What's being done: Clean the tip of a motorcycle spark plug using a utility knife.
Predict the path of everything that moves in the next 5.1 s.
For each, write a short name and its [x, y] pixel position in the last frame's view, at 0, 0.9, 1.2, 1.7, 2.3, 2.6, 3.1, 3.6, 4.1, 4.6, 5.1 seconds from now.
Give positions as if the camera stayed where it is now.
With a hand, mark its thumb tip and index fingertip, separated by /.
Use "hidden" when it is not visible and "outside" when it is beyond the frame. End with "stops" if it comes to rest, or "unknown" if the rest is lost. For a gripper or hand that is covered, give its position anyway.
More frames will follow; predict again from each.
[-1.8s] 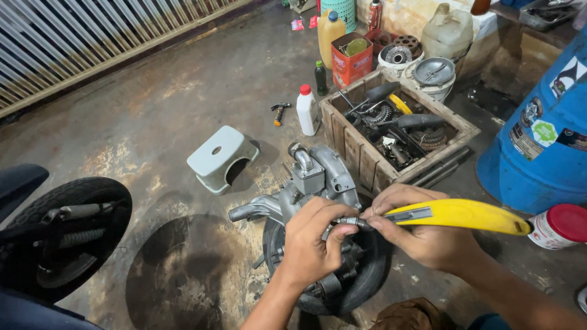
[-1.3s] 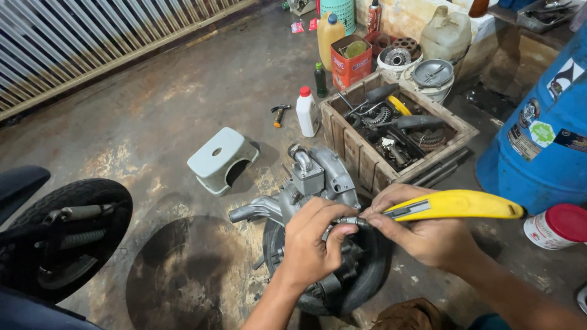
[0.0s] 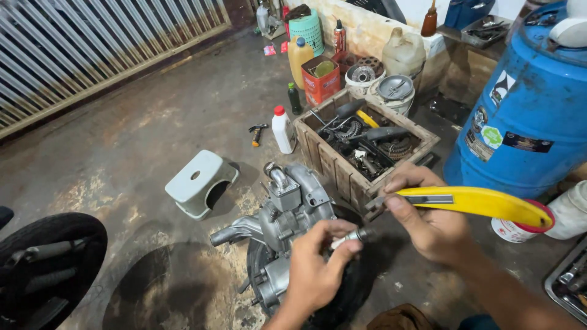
spark plug: [349, 238] [343, 233] [337, 236] [340, 237] [336, 236] [334, 237] [335, 237] [331, 234] [332, 232] stops
yellow utility knife: [471, 202] [444, 218] [437, 215] [429, 222] [439, 209] [437, 209] [436, 206] [431, 209] [432, 209] [429, 215] [427, 223]
left hand: [356, 244]/[353, 233] [336, 228]/[348, 224] [328, 227]/[339, 223] [336, 236]/[341, 231] [342, 246]/[342, 232] [342, 246]/[345, 229] [342, 246]/[339, 231] [338, 238]/[326, 227] [332, 237]/[325, 227] [332, 233]/[323, 227] [331, 230]/[322, 228]
right hand: [391, 204]/[390, 190] [377, 224]/[376, 208] [372, 227]/[373, 210] [366, 235]/[370, 214] [376, 229]/[375, 211] [374, 232]/[373, 216] [372, 236]/[372, 221] [367, 240]/[366, 224] [369, 239]/[368, 224] [365, 240]/[364, 226] [362, 241]/[362, 226]

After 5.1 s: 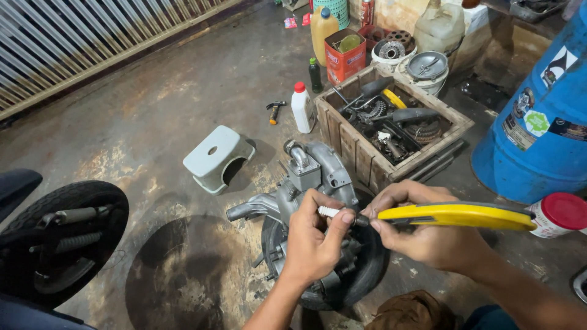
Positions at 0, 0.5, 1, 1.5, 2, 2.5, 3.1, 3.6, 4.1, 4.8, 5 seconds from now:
yellow utility knife: [456, 215] [453, 215] [453, 210] [453, 206] [473, 195] [470, 209] [461, 208] stops
left hand: [348, 215]/[339, 213] [348, 213]/[337, 213] [347, 212]/[335, 212] [347, 209]/[340, 203] [355, 222]/[355, 212] [359, 225]/[352, 211] stops
right hand: [381, 229]/[383, 214] [379, 230]/[384, 214] [378, 224]/[384, 209] [379, 222]/[385, 207] [391, 212]/[397, 191] [389, 223]/[389, 209] [383, 220]/[386, 208] stops

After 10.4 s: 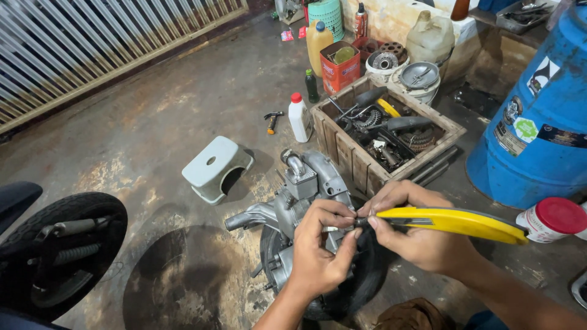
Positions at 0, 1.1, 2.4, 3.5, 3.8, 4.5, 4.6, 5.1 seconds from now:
yellow utility knife: [451, 220] [449, 224] [448, 222] [460, 218] [463, 223] [449, 218] [447, 215] [443, 216]
right hand: [374, 228]/[381, 215] [373, 230]/[383, 217] [373, 229]/[381, 216] [380, 225]/[394, 211] [380, 232]/[393, 219] [374, 227]/[382, 217] stops

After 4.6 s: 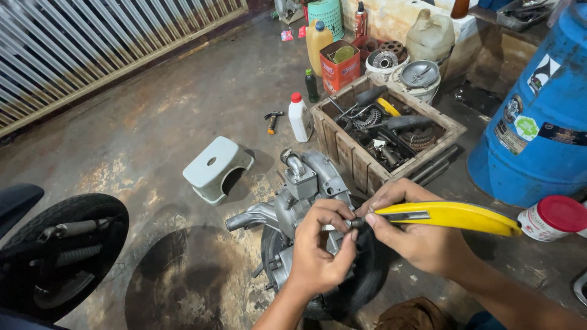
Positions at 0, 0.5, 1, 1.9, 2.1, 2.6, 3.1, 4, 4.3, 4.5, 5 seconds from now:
yellow utility knife: [447, 215] [444, 215] [442, 212] [439, 211] [439, 210] [438, 210] [440, 211] [438, 220] [435, 225] [451, 209] [465, 210]
left hand: [351, 237]/[342, 230] [351, 236]/[342, 231] [350, 238]/[343, 232] [352, 233]/[341, 227] [351, 233]/[339, 223] [352, 232]/[339, 221] [353, 234]/[340, 222] [351, 232]/[340, 217] [350, 231]/[337, 215] [349, 232]/[331, 209] [349, 237]/[329, 209]
right hand: [373, 225]/[381, 215] [373, 225]/[380, 213] [372, 221]/[380, 213] [370, 220]/[379, 212] [369, 219]/[378, 211] [369, 221]/[378, 211] [371, 222]/[379, 213] [368, 225]/[378, 217] [366, 226]/[375, 218] [377, 221]/[387, 212] [383, 223]/[394, 211]

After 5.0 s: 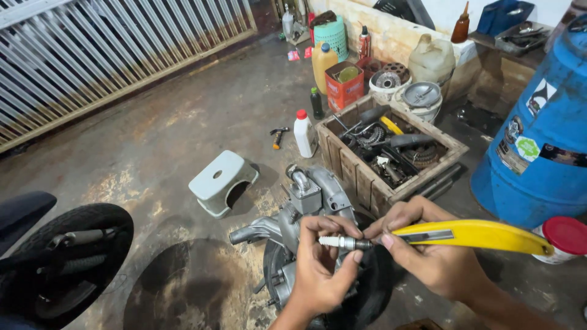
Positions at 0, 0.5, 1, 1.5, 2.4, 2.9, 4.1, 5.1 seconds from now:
spark plug: [346, 243] [352, 240] [355, 237] [360, 239] [360, 239] [359, 240] [363, 239] [364, 243]
yellow utility knife: [471, 234] [475, 244] [453, 235] [451, 233] [448, 247] [446, 251] [457, 253] [452, 257]
left hand: [356, 258]/[335, 229] [362, 255]/[338, 230] [361, 250]/[350, 227] [364, 250]/[356, 218] [354, 245]/[347, 201] [354, 244]/[358, 208] [359, 248]/[351, 216] [359, 248]/[361, 212]
right hand: [389, 245]/[400, 233] [391, 243]/[401, 230] [383, 243]/[389, 226] [386, 241]/[391, 227] [385, 250]/[383, 232] [383, 251]/[383, 232] [388, 253]/[389, 237] [385, 259]/[383, 243]

